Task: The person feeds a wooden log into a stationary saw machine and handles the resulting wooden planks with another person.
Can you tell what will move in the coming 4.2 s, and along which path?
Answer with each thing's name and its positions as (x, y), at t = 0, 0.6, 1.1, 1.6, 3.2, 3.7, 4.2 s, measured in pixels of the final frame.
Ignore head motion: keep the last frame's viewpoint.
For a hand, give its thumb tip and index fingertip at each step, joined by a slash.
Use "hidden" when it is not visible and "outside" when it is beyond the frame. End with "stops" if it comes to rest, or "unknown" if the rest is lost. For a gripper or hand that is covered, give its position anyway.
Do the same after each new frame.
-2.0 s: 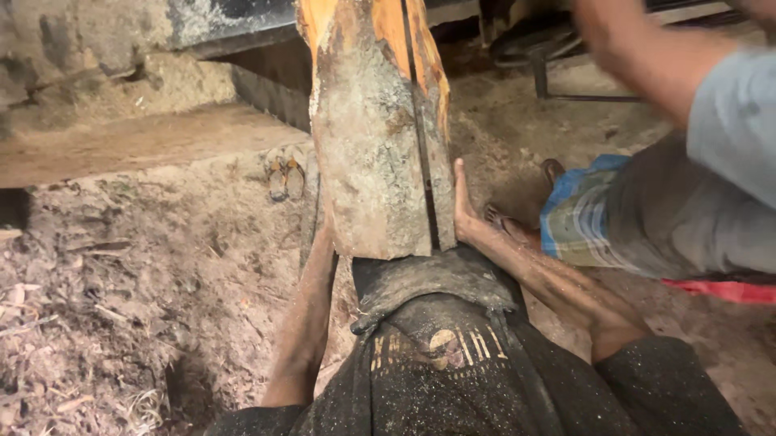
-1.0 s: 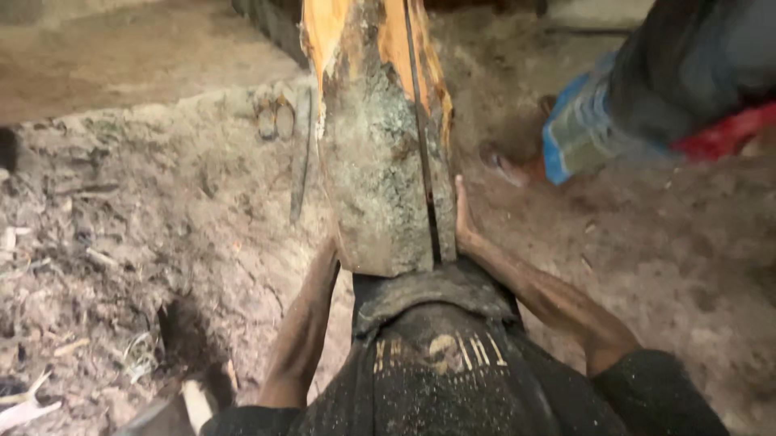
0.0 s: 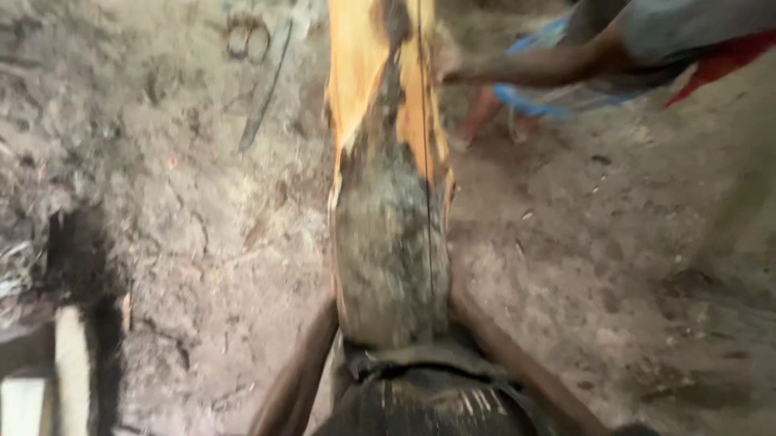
large partly barked log: (388, 170) (343, 117) outside outside hidden outside outside
right hand: (452, 239)/(421, 243) (430, 192)/(401, 200) (400, 101)/(373, 108) (380, 35)/(346, 47) (365, 25)/(378, 31) (362, 28)/(366, 30) (394, 43)/(399, 39)

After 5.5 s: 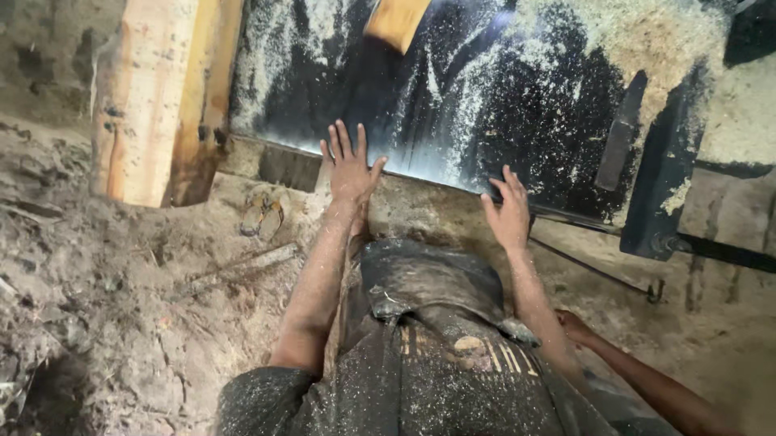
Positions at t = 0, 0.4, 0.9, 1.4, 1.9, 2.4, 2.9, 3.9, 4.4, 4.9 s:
yellow wooden plank: (398, 19) (398, 19) (398, 19) (398, 19) (468, 28) (477, 67) (460, 110) (449, 179) (429, 239) (434, 258)
left hand: (384, 152)/(354, 116) (367, 153)/(343, 122) (374, 153)/(353, 124) (343, 142)/(310, 112) (449, 120)/(424, 76) (472, 129)/(437, 85) (461, 183)/(431, 131) (442, 282)/(410, 225) (403, 372)/(378, 309) (427, 369)/(425, 356)
right hand: (483, 196)/(491, 181) (465, 200)/(477, 182) (470, 185)/(481, 164) (405, 203)/(416, 177) (466, 127)/(474, 124) (461, 132)/(474, 127) (452, 163)/(464, 149) (476, 161)/(462, 168) (441, 256)/(438, 253) (475, 298)/(468, 300)

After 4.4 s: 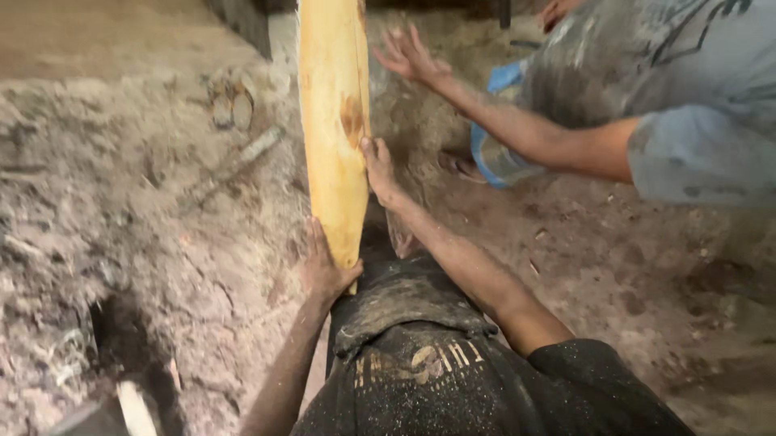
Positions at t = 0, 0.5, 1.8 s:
yellow wooden plank: (335, 127) (343, 147) outside
thin wooden strip: hidden (379, 77) (452, 65)
left hand: (362, 265)/(311, 219) (381, 253)/(382, 243) (251, 145)/(229, 125)
right hand: (362, 141)/(366, 139) (414, 171)/(412, 175) (353, 140)/(355, 133)

